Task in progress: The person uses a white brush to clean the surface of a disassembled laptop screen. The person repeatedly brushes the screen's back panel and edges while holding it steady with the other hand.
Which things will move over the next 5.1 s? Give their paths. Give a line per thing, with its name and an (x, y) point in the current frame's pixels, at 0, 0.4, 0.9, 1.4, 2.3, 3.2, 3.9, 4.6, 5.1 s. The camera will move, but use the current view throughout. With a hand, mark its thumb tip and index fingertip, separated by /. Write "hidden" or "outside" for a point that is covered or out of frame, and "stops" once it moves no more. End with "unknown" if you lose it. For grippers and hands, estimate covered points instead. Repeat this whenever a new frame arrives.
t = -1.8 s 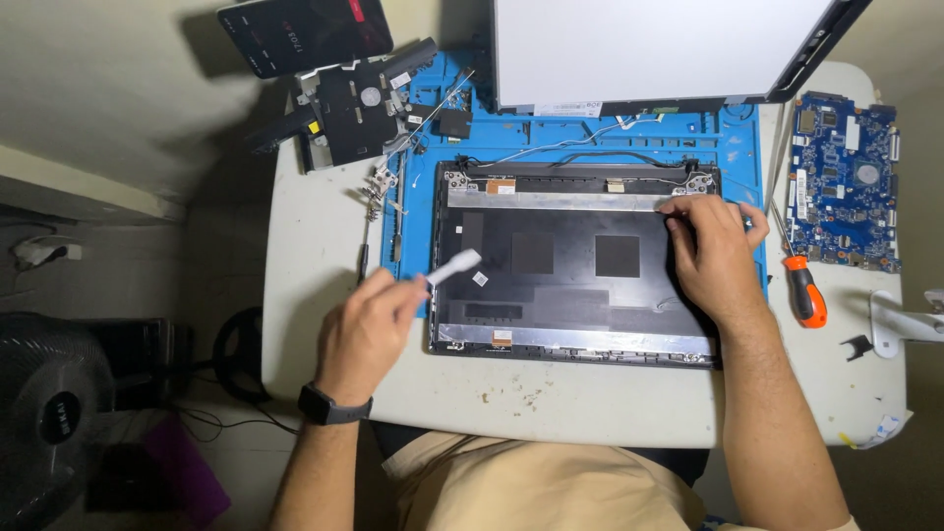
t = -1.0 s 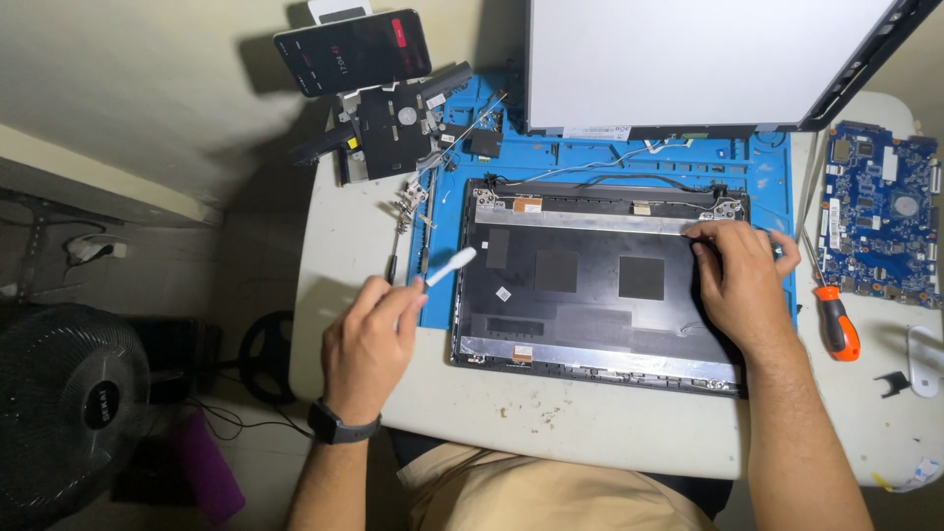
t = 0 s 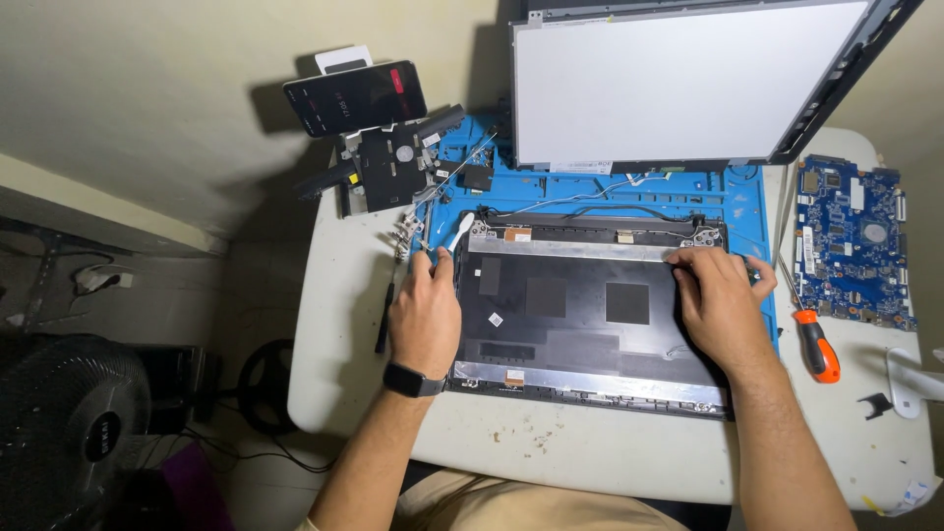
left hand: (431, 282)/(438, 251) (437, 280)/(444, 249) (417, 301)/(430, 272) (381, 405)/(389, 392) (498, 434)/(509, 419) (665, 430)/(675, 436) (677, 369)/(678, 378) (673, 256)/(688, 245) (674, 325)/(673, 325)
right hand: (683, 275)/(668, 265) (682, 274)/(668, 266) (680, 275)/(666, 267) (679, 281)/(665, 270) (680, 276)/(665, 269) (696, 288)/(698, 266) (805, 250)/(752, 228) (842, 251)/(811, 233) (833, 253)/(817, 241)

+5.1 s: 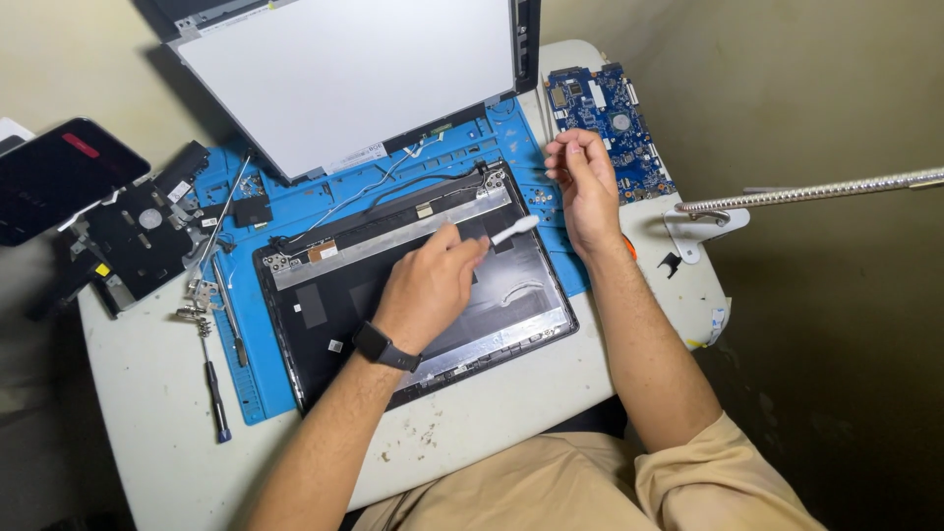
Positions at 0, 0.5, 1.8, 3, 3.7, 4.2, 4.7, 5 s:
left hand: (477, 257)/(481, 257) (490, 301)/(497, 301) (342, 424)/(361, 401) (310, 370)/(321, 349) (308, 285)/(319, 261) (237, 334)/(241, 314) (231, 360)/(232, 339) (256, 319)/(231, 307)
right hand: (574, 142)/(560, 136) (536, 178)/(538, 170) (497, 208)/(497, 195) (431, 276)/(419, 233) (431, 273)/(420, 231) (432, 273)/(420, 231) (433, 277)/(421, 237) (377, 320)/(362, 275)

